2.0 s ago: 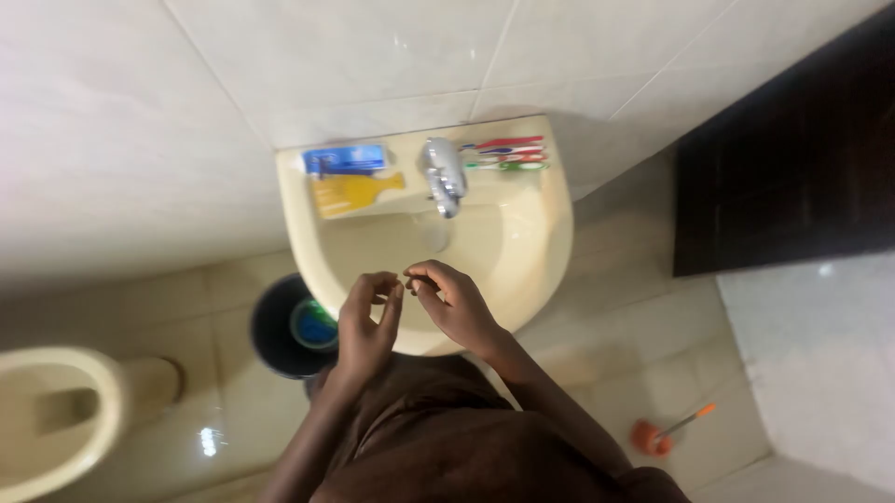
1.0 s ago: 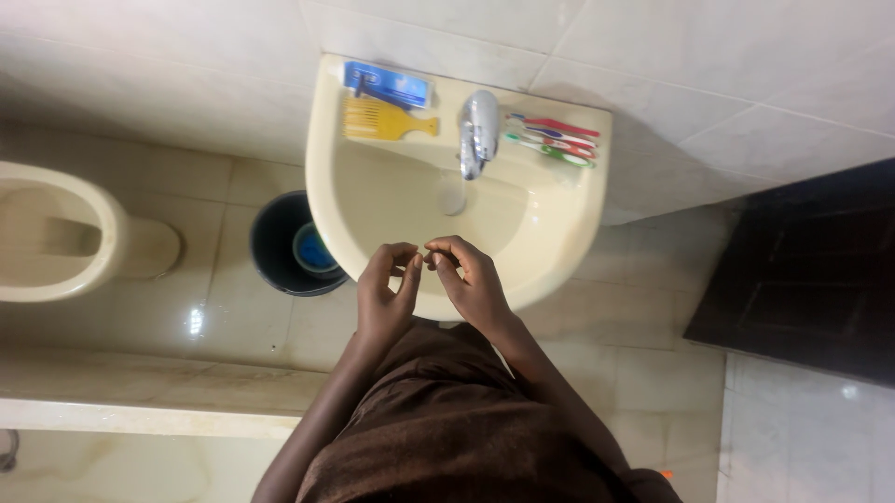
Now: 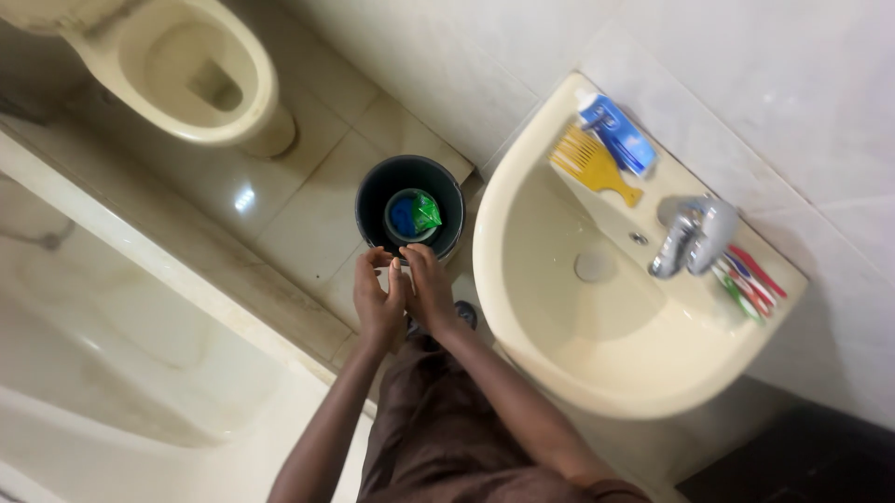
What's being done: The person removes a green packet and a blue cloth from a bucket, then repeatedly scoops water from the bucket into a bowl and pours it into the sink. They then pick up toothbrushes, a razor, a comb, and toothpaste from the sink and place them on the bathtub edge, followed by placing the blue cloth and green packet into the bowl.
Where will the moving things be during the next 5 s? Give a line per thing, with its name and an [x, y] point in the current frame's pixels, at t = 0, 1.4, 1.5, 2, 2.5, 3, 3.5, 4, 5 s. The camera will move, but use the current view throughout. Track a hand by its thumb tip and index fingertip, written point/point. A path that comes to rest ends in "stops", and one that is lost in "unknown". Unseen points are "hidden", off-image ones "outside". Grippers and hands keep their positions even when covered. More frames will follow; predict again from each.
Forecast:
black plastic bucket: [410, 210] [394, 237] [389, 247] [350, 404] [350, 478] [366, 481] [372, 460] [382, 459] [383, 443]
pale green plastic bowl: [411, 215] [395, 257] [390, 270] [377, 414] [374, 493] [382, 497] [378, 478] [379, 480] [390, 421]
green plastic packet: [427, 212] [411, 249] [407, 264] [385, 418] outside outside outside outside [379, 431]
blue mesh cloth: [403, 215] [388, 262] [382, 279] [372, 474] outside outside outside outside outside
left hand: [395, 263]/[383, 252] [382, 283]/[387, 273] [377, 305]/[380, 297] [406, 496]/[399, 491] outside outside outside outside outside
right hand: [401, 271]/[406, 248] [425, 272]/[419, 270] [430, 295]/[420, 291] [449, 433]/[429, 439] [442, 501]/outside outside [462, 500]/outside outside [392, 433]/[375, 407]

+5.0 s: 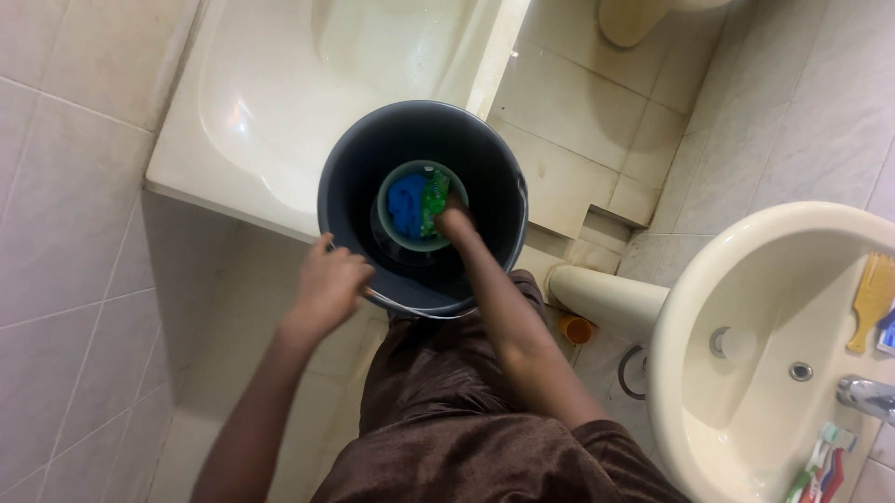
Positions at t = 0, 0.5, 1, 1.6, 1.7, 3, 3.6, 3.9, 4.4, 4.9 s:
black plastic bucket: [422, 208] [435, 167] stops
pale green plastic bowl: [422, 205] [422, 205] [422, 205] [422, 205] [422, 205] [422, 205] [422, 205] [422, 205] [441, 208] [425, 202]
green plastic packet: [435, 200] [431, 187] [469, 289] [496, 365] [485, 368] [215, 114] [124, 140] stops
left hand: [363, 288]/[364, 286] [381, 259]/[375, 244] [452, 278]/[458, 264] [461, 368]/[463, 365] [451, 381]/[452, 379] [208, 134]/[207, 132] [161, 154]/[133, 132] [275, 208]/[255, 174] [396, 180]/[384, 156] [391, 178]/[378, 157]
right hand: [431, 215]/[447, 189] [437, 193]/[442, 189] [487, 274]/[488, 273] [524, 356]/[549, 314] [513, 359]/[540, 311] [232, 146]/[217, 97] [191, 153]/[177, 123] [306, 184]/[296, 169] [455, 197]/[478, 168] [451, 214]/[480, 198]

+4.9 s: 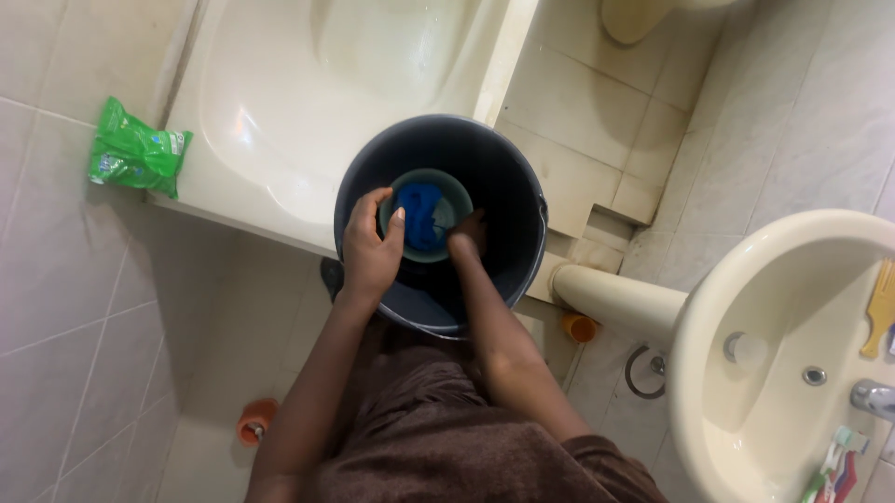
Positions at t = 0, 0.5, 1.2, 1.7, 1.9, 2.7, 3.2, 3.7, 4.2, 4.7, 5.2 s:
pale green plastic bowl: [427, 215] [424, 222] [474, 220] [489, 224] [500, 233] [360, 221] [344, 155] [363, 154] [420, 134] [598, 169] [656, 321]
blue mesh cloth: [420, 214] [425, 226] [476, 223] [474, 214] [477, 223] [277, 166] [313, 186] [415, 66] stops
left hand: [399, 211]/[387, 190] [422, 233]/[410, 207] [463, 224]/[469, 204] [491, 240]/[498, 221] [509, 266]/[519, 247] [177, 285]/[134, 295] [286, 202]/[270, 187] [324, 231]/[316, 204] [340, 202]/[332, 183] [394, 237]/[386, 211] [585, 346]/[593, 302]
right hand: [452, 229]/[480, 212] [464, 219]/[468, 208] [520, 223]/[529, 216] [524, 228]/[535, 216] [531, 233]/[544, 219] [426, 247]/[445, 232] [385, 176]/[401, 172] [402, 168]/[414, 168] [455, 169]/[470, 174] [630, 242]/[645, 246] [688, 405]/[697, 404]

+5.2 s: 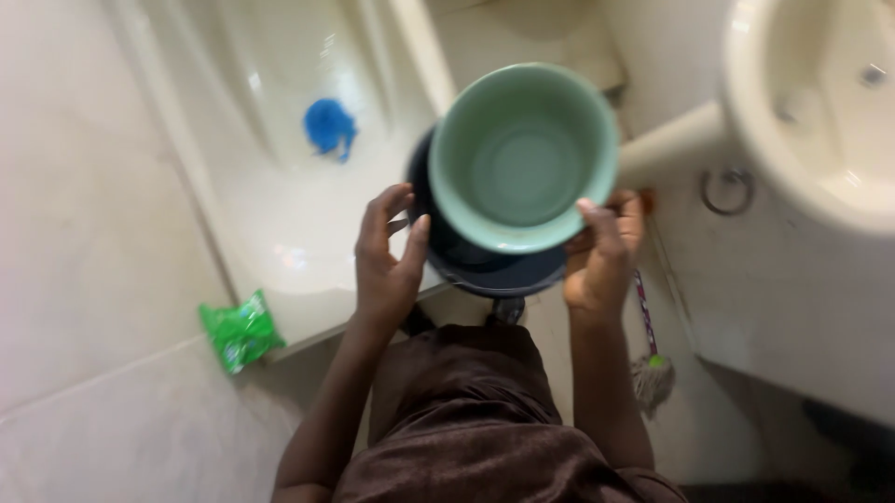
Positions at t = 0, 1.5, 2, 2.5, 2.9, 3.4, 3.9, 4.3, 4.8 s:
pale green plastic bowl: [524, 158] [804, 138] [817, 114] [783, 137] [796, 113] [823, 95] [631, 158] [477, 236] [427, 240]
left hand: [423, 221]/[405, 185] [744, 143]/[748, 94] [838, 81]/[833, 63] [818, 92]/[802, 73] [763, 110]/[753, 88] [732, 132]/[717, 91] [582, 217]/[543, 183] [458, 251]/[414, 242] [449, 215]/[405, 189]
right hand: [586, 205]/[601, 198] [824, 197]/[859, 180] [819, 159]/[808, 157] [806, 156]/[774, 162] [814, 153]/[831, 131] outside/[893, 116] [716, 143]/[691, 147] [527, 216]/[514, 209] [473, 248]/[460, 253]

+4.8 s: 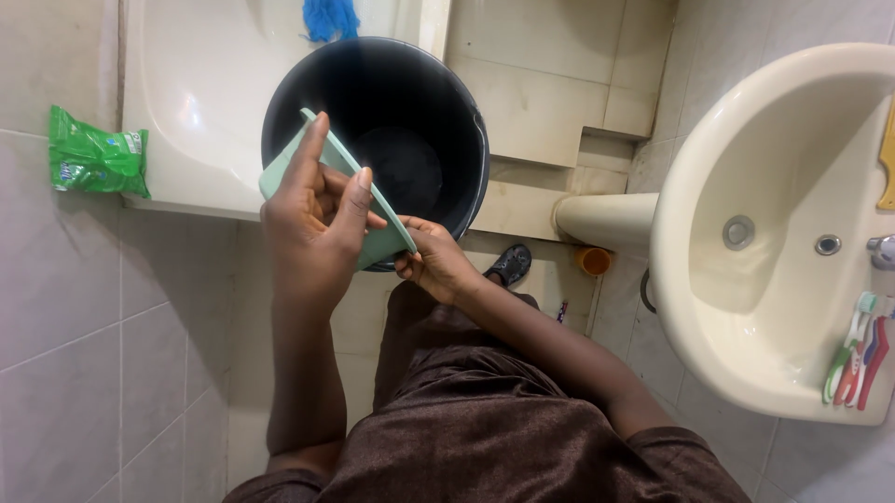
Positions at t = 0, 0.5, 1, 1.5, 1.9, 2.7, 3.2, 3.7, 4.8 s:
pale green plastic bowl: [340, 193] [413, 177] [734, 211] [740, 249] [758, 231] [642, 194] [444, 249] [413, 233] [781, 244]
left hand: [363, 178]/[322, 116] [366, 217]/[309, 159] [672, 204]/[652, 138] [816, 208]/[774, 164] [747, 202]/[715, 170] [564, 221]/[553, 197] [376, 282]/[370, 244] [330, 277]/[350, 232] [764, 231]/[755, 202]
right hand: [397, 226]/[383, 223] [480, 218]/[479, 179] [738, 335]/[770, 271] [741, 279]/[719, 284] [727, 277]/[753, 281] [641, 275]/[700, 239] [505, 269]/[510, 230] [498, 223]/[470, 238] [790, 309]/[776, 291]

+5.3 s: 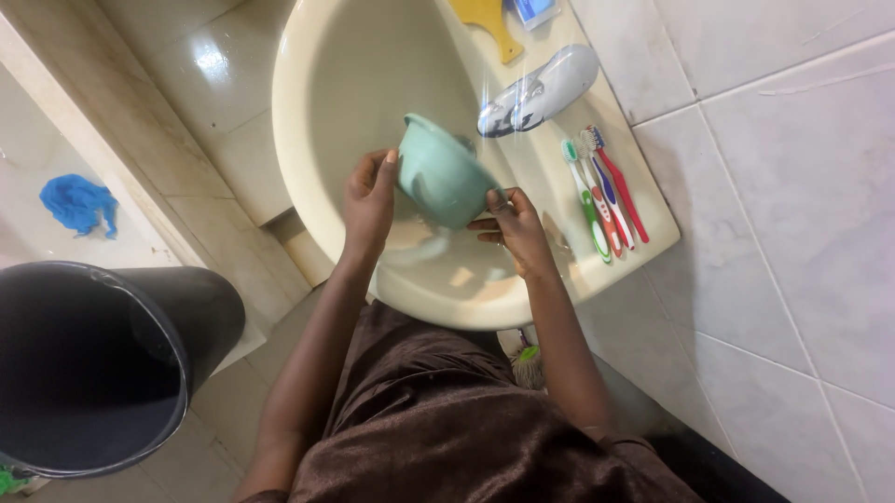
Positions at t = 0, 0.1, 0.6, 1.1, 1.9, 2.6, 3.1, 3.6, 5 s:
pale green plastic bowl: [446, 173] [442, 173] [416, 167] [211, 294] [76, 441] [44, 418] [237, 262] [451, 187] [241, 302]
left hand: [392, 155]/[399, 152] [383, 153]/[394, 152] [344, 191]/[349, 175] [150, 397]/[145, 346] outside/[9, 479] outside [205, 347]/[152, 319] [416, 214]/[402, 174] [256, 391]/[152, 324]
right hand: [493, 193]/[488, 202] [476, 207]/[487, 200] [452, 237]/[471, 202] [318, 328]/[306, 292] [132, 386]/[162, 360] [141, 373]/[152, 339] [327, 295]/[344, 231] [506, 206]/[503, 199] [337, 335]/[331, 301]

